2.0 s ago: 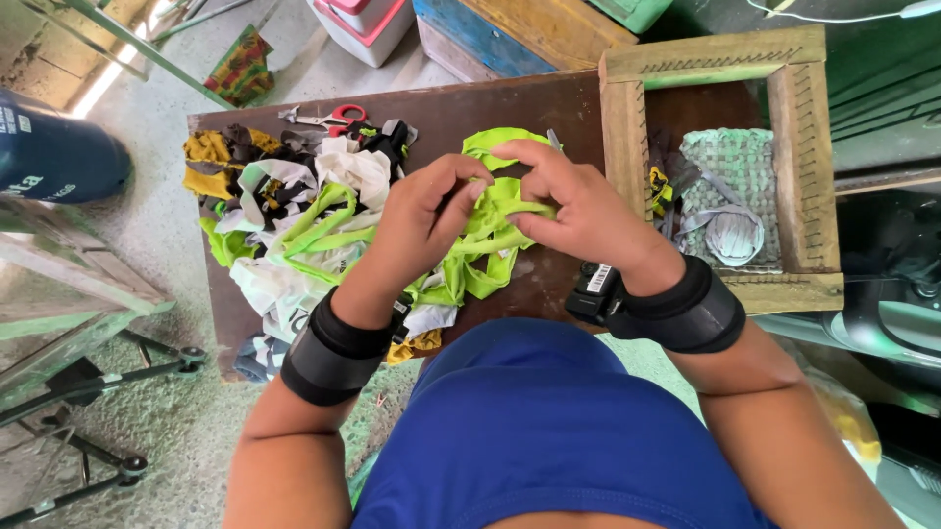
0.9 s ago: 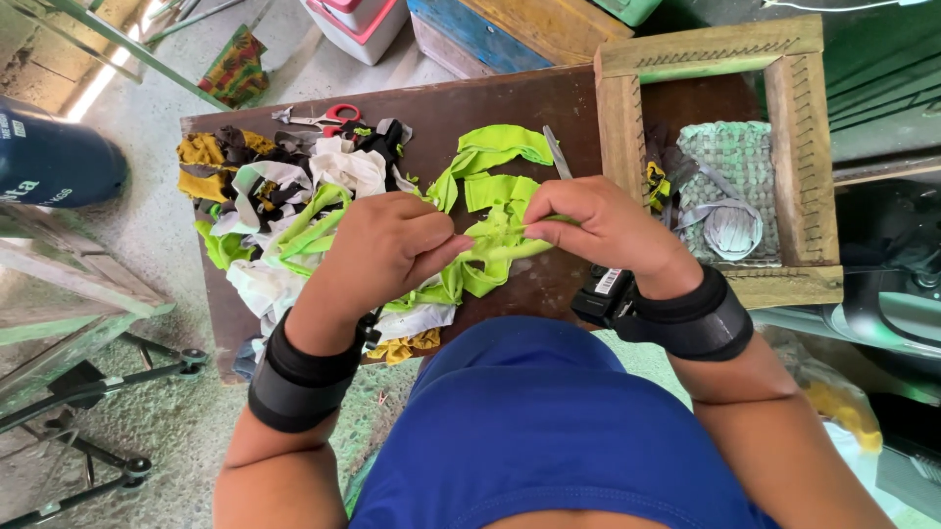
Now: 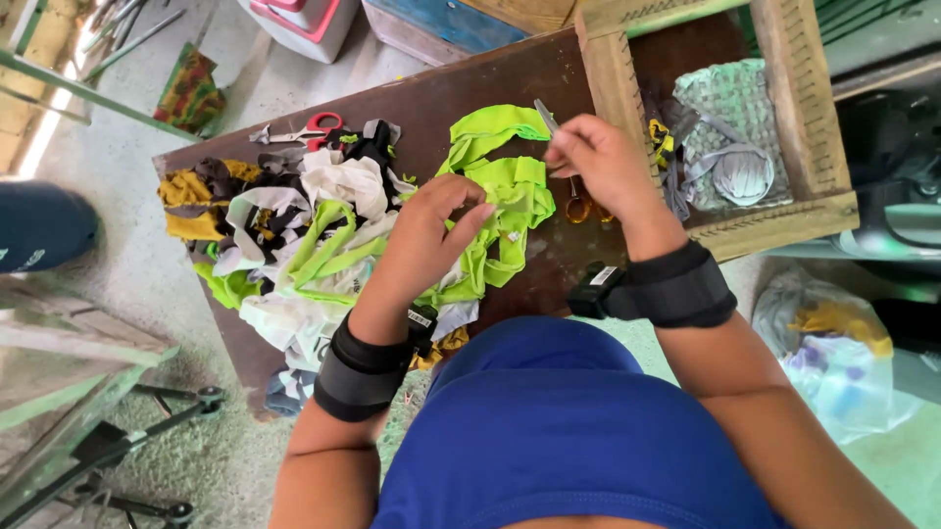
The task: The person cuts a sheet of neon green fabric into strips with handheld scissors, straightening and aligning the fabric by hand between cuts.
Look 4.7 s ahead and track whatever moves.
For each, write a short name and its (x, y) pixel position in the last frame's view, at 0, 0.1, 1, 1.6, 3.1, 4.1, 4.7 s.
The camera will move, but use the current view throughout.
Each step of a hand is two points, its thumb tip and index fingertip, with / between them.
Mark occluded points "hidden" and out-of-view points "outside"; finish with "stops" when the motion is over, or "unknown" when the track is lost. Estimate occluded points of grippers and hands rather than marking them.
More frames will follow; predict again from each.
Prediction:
neon green fabric strip: (500, 206) (501, 196) (490, 171) (473, 195) (479, 220) (476, 221) (465, 218)
orange-handled scissors: (568, 165) (568, 165) (573, 117) (464, 109) (568, 254) (541, 252) (512, 248)
left hand: (490, 214)/(480, 207) (492, 207)/(480, 194) (473, 169)/(469, 163) (430, 169)/(437, 165) (461, 222)/(468, 204) (461, 230)/(466, 211) (438, 180)/(437, 194)
right hand: (552, 142)/(548, 145) (575, 143)/(580, 153) (607, 165)/(610, 145) (579, 237)/(544, 176) (597, 288)/(556, 237) (580, 269)/(547, 230) (566, 250)/(535, 193)

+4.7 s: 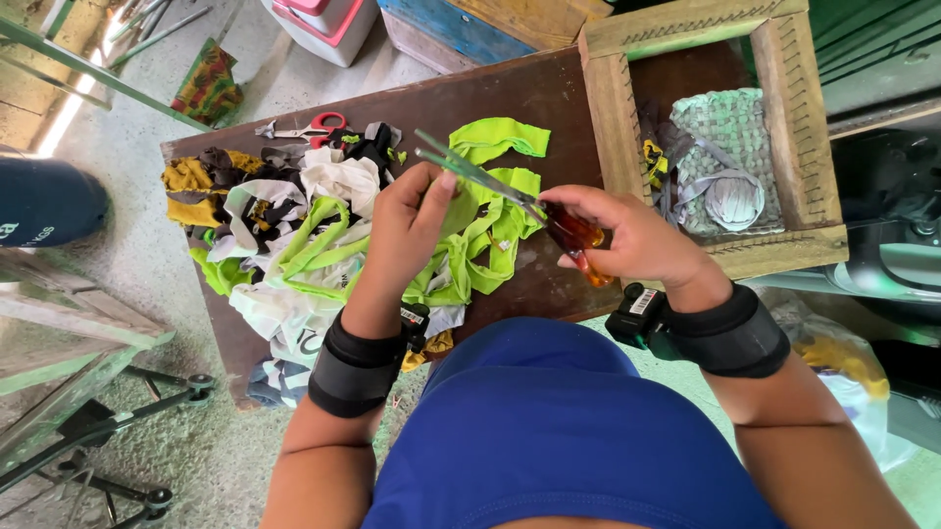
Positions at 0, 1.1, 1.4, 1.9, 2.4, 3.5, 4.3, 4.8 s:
neon green fabric strip: (473, 220) (496, 211) (489, 196) (475, 219) (482, 229) (483, 220) (448, 226) (423, 222)
orange-handled scissors: (529, 206) (537, 116) (536, 119) (601, 202) (577, 229) (536, 242) (514, 180) (514, 180)
left hand: (450, 181)/(448, 195) (487, 191)/(491, 193) (502, 220)/(520, 216) (449, 207)/(456, 172) (473, 237)/(490, 204) (464, 246)/(477, 209) (417, 205)/(428, 187) (357, 236)/(386, 222)
right hand: (570, 257)/(543, 200) (526, 181)/(540, 109) (523, 183)/(538, 110) (643, 252)/(619, 193) (618, 274)/(585, 223) (571, 284)/(542, 236) (566, 194)/(576, 171) (453, 208)/(430, 184)

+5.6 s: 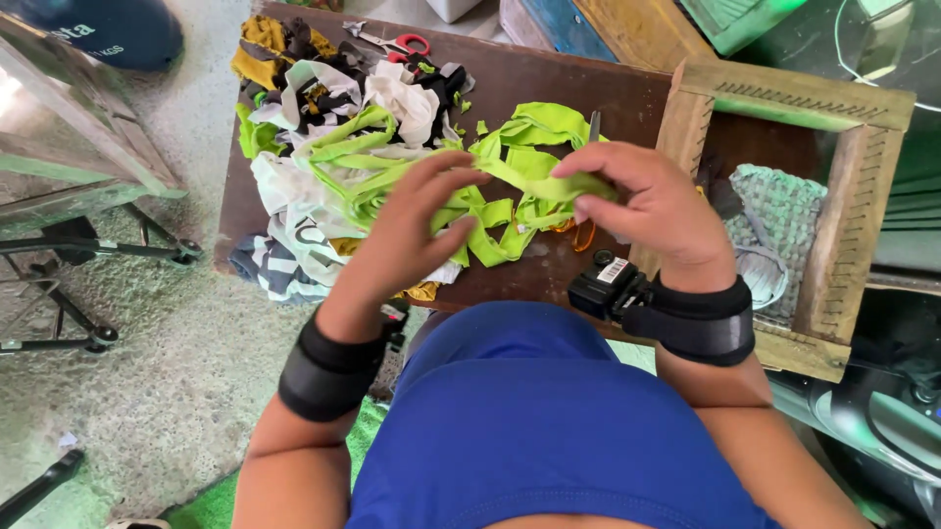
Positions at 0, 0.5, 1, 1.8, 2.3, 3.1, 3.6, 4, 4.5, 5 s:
neon green fabric strip: (507, 184) (477, 186) (498, 196) (493, 191) (514, 211) (561, 190) (563, 194) (570, 190) (577, 183) (560, 174)
left hand: (472, 222)/(480, 175) (380, 166)/(383, 158) (439, 207)/(433, 169) (377, 193)/(379, 187) (464, 222)/(460, 188) (569, 211)/(580, 182) (568, 203)/(564, 186) (564, 206)/(562, 195) (550, 216)/(532, 227) (477, 200)/(484, 174)
right hand: (579, 206)/(561, 178) (576, 218)/(563, 186) (593, 203)/(581, 194) (630, 188)/(615, 179) (600, 195)/(593, 181) (618, 191)/(623, 183) (589, 204)/(593, 186) (622, 166)/(621, 163) (674, 134)/(677, 130) (828, 111)/(816, 109)

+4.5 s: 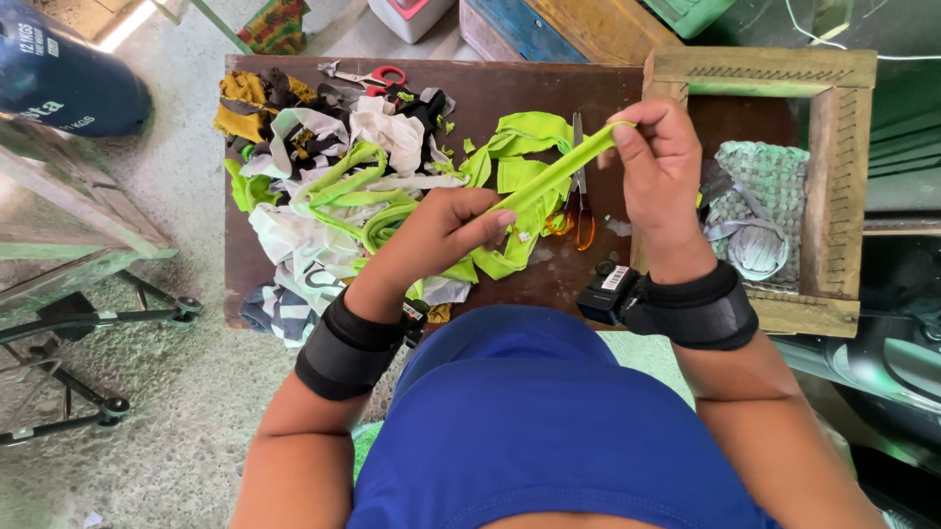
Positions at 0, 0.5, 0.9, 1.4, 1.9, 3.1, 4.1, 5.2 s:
neon green fabric strip: (532, 187) (515, 180) (506, 178) (511, 202) (531, 206) (537, 204) (530, 201) (564, 192)
orange-handled scissors: (579, 179) (579, 179) (579, 179) (579, 179) (579, 179) (579, 179) (579, 179) (602, 181)
left hand: (510, 222)/(496, 235) (438, 217)/(441, 190) (415, 216)/(415, 201) (437, 252)/(437, 235) (531, 216)/(525, 200) (523, 224)/(524, 194) (529, 229)/(520, 212) (559, 180)/(554, 172)
right hand: (617, 127)/(620, 124) (760, 87)/(749, 86) (713, 96)/(712, 95) (617, 133)/(614, 127) (555, 189)/(549, 177) (575, 161)/(571, 153) (547, 203)/(541, 157) (590, 216)/(606, 201)

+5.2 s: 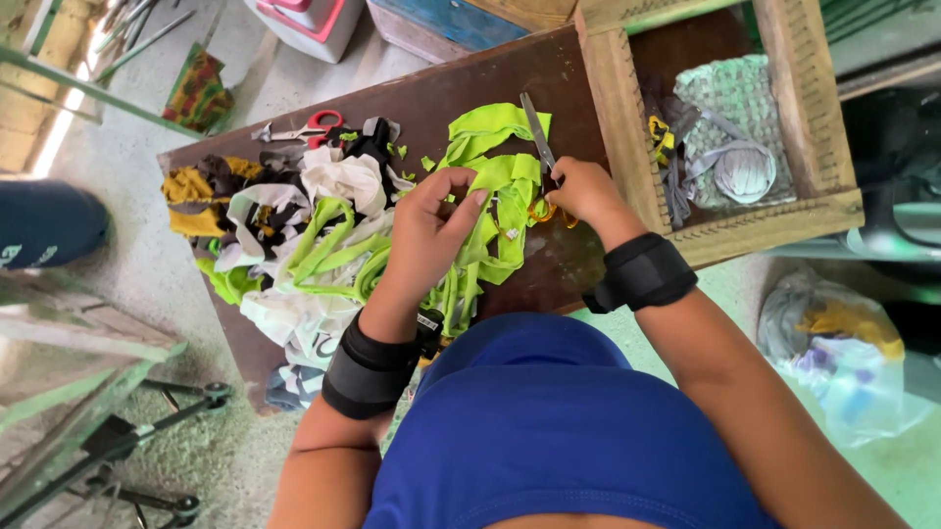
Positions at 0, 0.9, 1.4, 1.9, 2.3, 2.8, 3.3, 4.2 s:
neon green fabric strip: (493, 206) (450, 229) (425, 247) (460, 215) (464, 199) (433, 219) (444, 221) (441, 212)
orange-handled scissors: (547, 162) (599, 156) (515, 225) (480, 162) (480, 138) (503, 185) (509, 217) (511, 206)
left hand: (483, 196)/(477, 188) (412, 200)/(397, 180) (403, 222)/(390, 198) (476, 226)/(434, 169) (484, 232)/(463, 212) (424, 203)/(402, 170) (430, 201)/(397, 153) (418, 175)/(409, 154)
right hand: (548, 198)/(559, 178) (611, 191)/(615, 163) (562, 273)/(528, 220) (491, 220)/(478, 144) (488, 198)/(478, 135) (519, 245)/(504, 179) (531, 271)/(514, 210) (527, 255)/(516, 201)

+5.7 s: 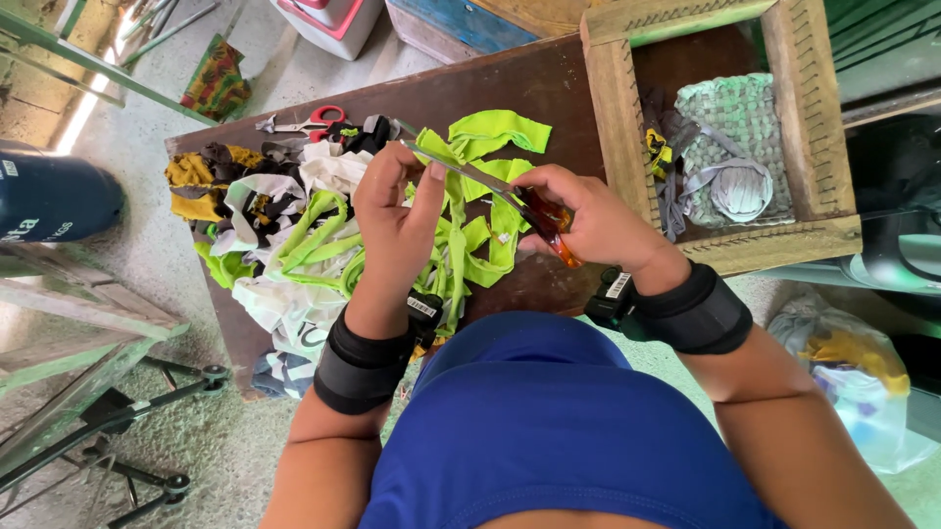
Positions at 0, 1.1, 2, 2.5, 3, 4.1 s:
neon green fabric strip: (462, 209) (451, 220) (455, 221) (464, 230) (463, 231) (442, 238)
orange-handled scissors: (509, 194) (512, 201) (510, 206) (519, 226) (519, 226) (582, 162)
left hand: (438, 167)/(431, 167) (430, 168)/(422, 173) (440, 182)/(432, 188) (448, 199)/(434, 128) (450, 207)/(451, 187) (342, 183)/(337, 167)
right hand: (520, 252)/(516, 188) (524, 252)/(517, 196) (529, 256)/(515, 200) (547, 277)/(523, 224) (542, 281)/(517, 223) (568, 188)/(592, 165)

